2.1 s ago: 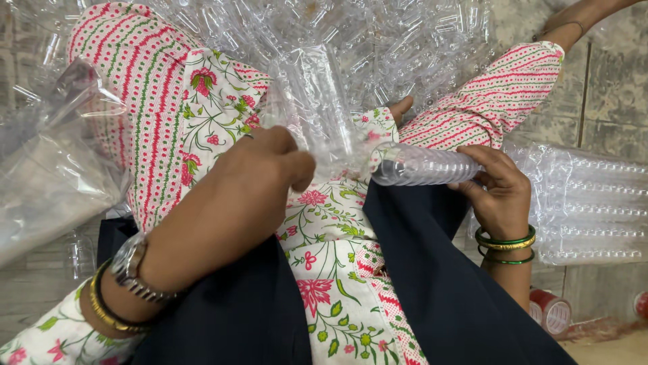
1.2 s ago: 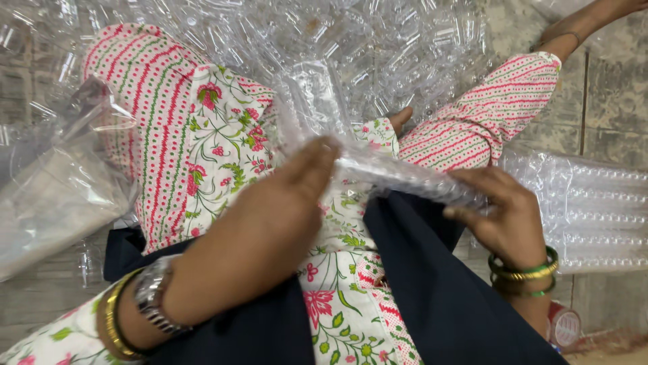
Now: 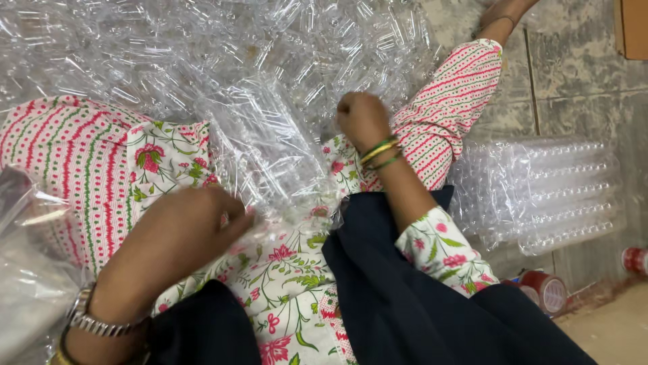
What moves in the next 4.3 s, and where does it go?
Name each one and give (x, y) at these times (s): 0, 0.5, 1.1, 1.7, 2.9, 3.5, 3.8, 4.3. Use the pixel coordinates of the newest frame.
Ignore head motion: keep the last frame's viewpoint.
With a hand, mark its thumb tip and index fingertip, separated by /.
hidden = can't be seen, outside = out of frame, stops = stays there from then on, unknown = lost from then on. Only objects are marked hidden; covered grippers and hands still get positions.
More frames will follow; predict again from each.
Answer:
stack of clear plastic containers: hidden (281, 143) (266, 153) (266, 161) (272, 152) (267, 135) (276, 142) (269, 142)
left hand: (252, 219)/(228, 232) (271, 130)/(286, 126) (254, 125)/(279, 127) (257, 129)/(282, 153) (253, 133)/(286, 140) (258, 101)/(284, 107) (263, 114)/(288, 114) (259, 116)/(283, 109)
right hand: (337, 118)/(337, 109) (305, 125)/(297, 121) (304, 130)/(293, 98) (278, 155)/(255, 129) (323, 143)/(313, 133) (321, 123)/(324, 86) (321, 110)/(307, 71) (319, 108)/(307, 96)

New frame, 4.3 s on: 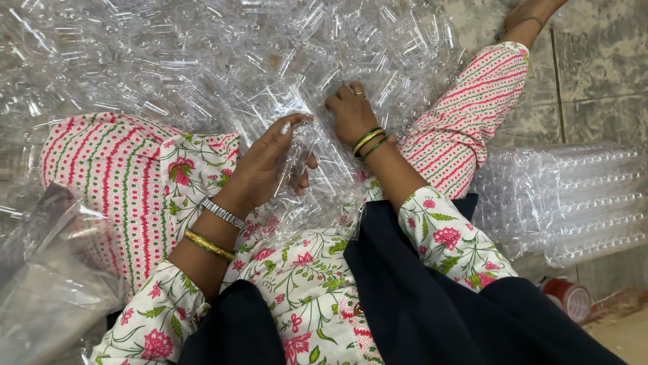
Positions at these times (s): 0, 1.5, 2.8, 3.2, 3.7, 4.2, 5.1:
stack of clear plastic containers: (295, 154) (254, 97) (272, 67) (278, 63) (282, 45) (279, 48) (290, 64)
left hand: (286, 129)/(308, 121) (247, 86)/(252, 72) (262, 83)/(270, 50) (251, 79)/(261, 47) (255, 86)/(264, 52) (251, 86)/(264, 52) (256, 100)/(269, 75)
right hand: (339, 114)/(327, 103) (328, 72)/(329, 46) (320, 53)/(294, 16) (323, 42)/(304, 17) (315, 22)/(309, 4) (315, 25)/(309, 6) (331, 59)/outside

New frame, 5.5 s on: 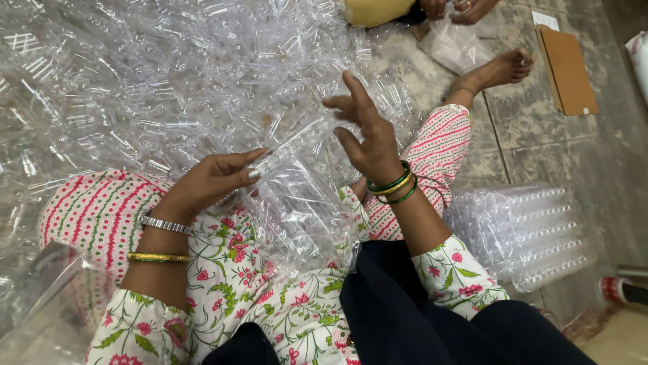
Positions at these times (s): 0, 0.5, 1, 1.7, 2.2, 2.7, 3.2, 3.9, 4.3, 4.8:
clear plastic bag of containers: (302, 208) (302, 208) (287, 197) (288, 200) (294, 208) (283, 199) (321, 157) (348, 173) (335, 156) (335, 263)
stack of clear plastic containers: (299, 137) (290, 174) (389, 229) (381, 235) (298, 203) hidden hidden hidden hidden hidden
left hand: (253, 176)/(266, 155) (256, 162)/(273, 153) (302, 269)/(288, 267) (309, 282)/(309, 236) (368, 310)/(401, 259) (323, 311)/(300, 322) (260, 246)/(208, 230) (310, 238)/(312, 211) (316, 221)/(324, 221) (288, 292)/(288, 276)
right hand: (338, 132)/(350, 74) (339, 166)/(327, 137) (414, 230)/(411, 200) (427, 244)/(428, 216) (324, 258)/(309, 237) (363, 271)/(356, 238) (467, 152)/(459, 154) (518, 210)/(542, 208) (495, 210)/(561, 111) (441, 226)/(436, 216)

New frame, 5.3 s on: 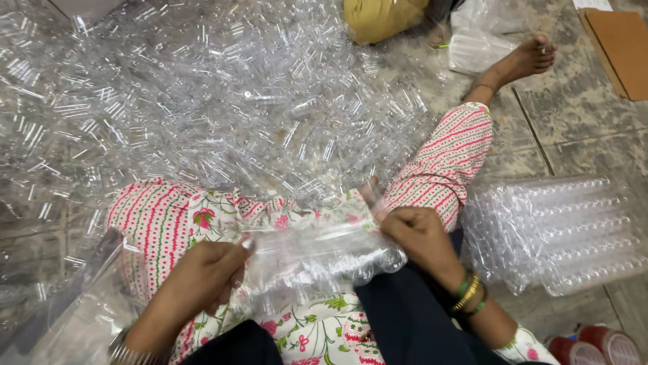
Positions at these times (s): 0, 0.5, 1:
clear plastic bag of containers: (316, 259) (303, 247) (294, 190)
left hand: (248, 248)/(235, 285) (359, 293)/(353, 242) (295, 175)/(288, 154)

